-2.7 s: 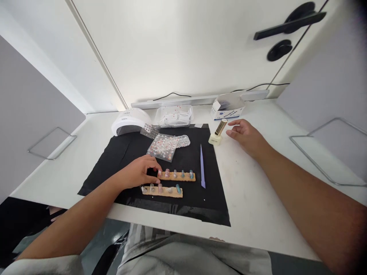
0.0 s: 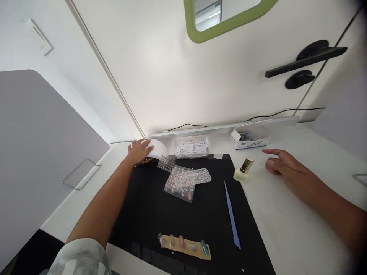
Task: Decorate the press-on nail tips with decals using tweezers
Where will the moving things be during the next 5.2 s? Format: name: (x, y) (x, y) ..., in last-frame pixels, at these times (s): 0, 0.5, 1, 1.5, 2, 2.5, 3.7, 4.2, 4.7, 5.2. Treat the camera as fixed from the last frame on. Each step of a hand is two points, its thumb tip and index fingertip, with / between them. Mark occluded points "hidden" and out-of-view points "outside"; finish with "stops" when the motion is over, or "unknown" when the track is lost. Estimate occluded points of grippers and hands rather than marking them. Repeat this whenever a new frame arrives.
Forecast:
wooden strip with five nail tips: (185, 246) (185, 246) (185, 246) (185, 245) (185, 233) (192, 231) (196, 231) stops
left hand: (150, 148)/(148, 143) (148, 148)/(146, 141) (145, 218)/(151, 199) (168, 245)/(168, 235) (179, 246)/(184, 212) (191, 230)/(208, 217) (193, 225)/(206, 212) (193, 225)/(206, 212) (190, 224)/(206, 213) (193, 225)/(204, 212)
right hand: (267, 159)/(263, 155) (263, 159)/(258, 152) (274, 156)/(275, 148) (240, 209)/(234, 200) (230, 223)/(222, 204) (211, 237)/(211, 227) (207, 230)/(209, 230) (207, 230)/(209, 233) stops

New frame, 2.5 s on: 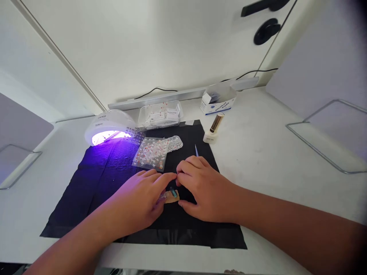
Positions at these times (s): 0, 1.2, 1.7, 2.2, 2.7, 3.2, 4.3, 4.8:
left hand: (162, 197)/(178, 181) (163, 192)/(175, 177) (163, 192)/(176, 177) (159, 193)/(175, 178) (163, 192)/(174, 177) (156, 202)/(171, 177) (147, 200)/(162, 180) (145, 200)/(159, 187)
right hand: (181, 198)/(181, 189) (177, 193)/(179, 193) (177, 193)/(179, 195) stops

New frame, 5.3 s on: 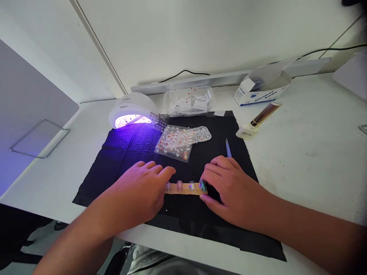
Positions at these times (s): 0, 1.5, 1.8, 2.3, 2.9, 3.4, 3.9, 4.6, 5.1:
blue-purple tweezers: (228, 150) (228, 150) (228, 150) (228, 150) (228, 150) (228, 150) (227, 168) (321, 144) (260, 167)
clear Hello Kitty decal sheet: (174, 144) (174, 144) (174, 144) (174, 144) (174, 144) (171, 148) (169, 151) (165, 157) (163, 158)
left hand: (161, 187)/(174, 175) (158, 188)/(169, 185) (158, 186)/(169, 180) (156, 196)/(170, 172) (161, 144)/(158, 138) (163, 140)/(161, 134) unknown
right hand: (203, 191)/(206, 191) (206, 190)/(207, 190) (206, 189)/(207, 189) (206, 190)/(208, 191) (226, 160)/(222, 157) (226, 172)/(220, 160) (231, 166)/(224, 168) (294, 148)/(287, 151) (251, 167)/(249, 174)

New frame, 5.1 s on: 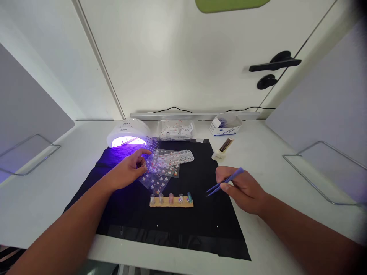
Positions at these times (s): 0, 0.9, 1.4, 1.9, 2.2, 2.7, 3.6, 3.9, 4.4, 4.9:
blue-purple tweezers: (225, 182) (233, 162) (250, 168) (226, 190) (229, 182) (232, 181) (230, 169) (228, 169) (216, 177) (222, 172)
clear Hello Kitty decal sheet: (156, 176) (162, 176) (143, 159) (172, 184) (174, 190) (177, 195) (177, 187) (176, 189) (176, 197) (181, 191)
left hand: (146, 168)/(151, 156) (156, 165)/(157, 162) (136, 147)/(137, 146) (158, 184)/(153, 180) (158, 193)/(154, 184) (156, 198)/(160, 169) (153, 188)/(158, 183) (152, 189)/(157, 178) (163, 196)/(169, 185) (160, 196)/(168, 178)
right hand: (219, 181)/(219, 188) (217, 164)/(214, 169) (240, 165)/(223, 170) (219, 204)/(206, 204) (220, 199)/(209, 196) (220, 197)/(208, 195) (226, 187)/(213, 182) (225, 186)/(212, 181) (210, 200)/(197, 190) (221, 182)/(209, 179)

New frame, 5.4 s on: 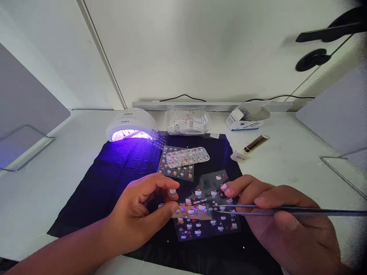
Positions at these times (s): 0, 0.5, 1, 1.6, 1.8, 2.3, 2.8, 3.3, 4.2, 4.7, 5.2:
blue-purple tweezers: (294, 212) (288, 219) (288, 235) (299, 219) (302, 220) hidden (337, 263) (342, 254) outside outside (275, 255)
clear Hello Kitty decal sheet: (205, 208) (204, 211) (207, 226) (164, 167) (165, 163) (190, 205) (196, 212) (210, 236) (192, 253) (195, 259) (199, 251)
left hand: (174, 204)/(181, 188) (175, 199)/(176, 198) (186, 221)/(191, 214) (140, 154)/(136, 143) (139, 156)/(136, 145) (162, 185)/(158, 173) (168, 195)/(164, 183) (179, 216)/(167, 213) (190, 236)/(197, 221) (193, 238)/(197, 228) (187, 234)/(199, 231)
right hand: (278, 210)/(258, 205) (281, 222)/(260, 214) (287, 252)/(255, 235) (298, 225)/(269, 216) (284, 225)/(260, 216) unknown

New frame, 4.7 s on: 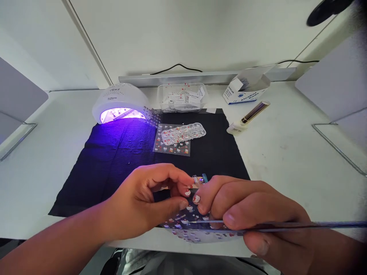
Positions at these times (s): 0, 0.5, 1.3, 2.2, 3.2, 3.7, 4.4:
blue-purple tweezers: (278, 227) (274, 202) (270, 201) (265, 199) (265, 205) (264, 203) (264, 190)
clear Hello Kitty decal sheet: (192, 218) (196, 210) (187, 208) (188, 213) (183, 222) (181, 227) (194, 227)
left hand: (189, 202)/(193, 193) (184, 199)/(195, 194) (178, 195)/(191, 196) (181, 198)/(192, 203) (181, 199)/(188, 204) (182, 204)/(189, 203) (185, 211)/(190, 202)
right hand: (248, 246)/(218, 234) (266, 220)/(238, 204) (254, 215)/(227, 200) (248, 215)/(224, 201) (237, 210)/(216, 205) (234, 208)/(217, 203) (245, 197)/(227, 192)

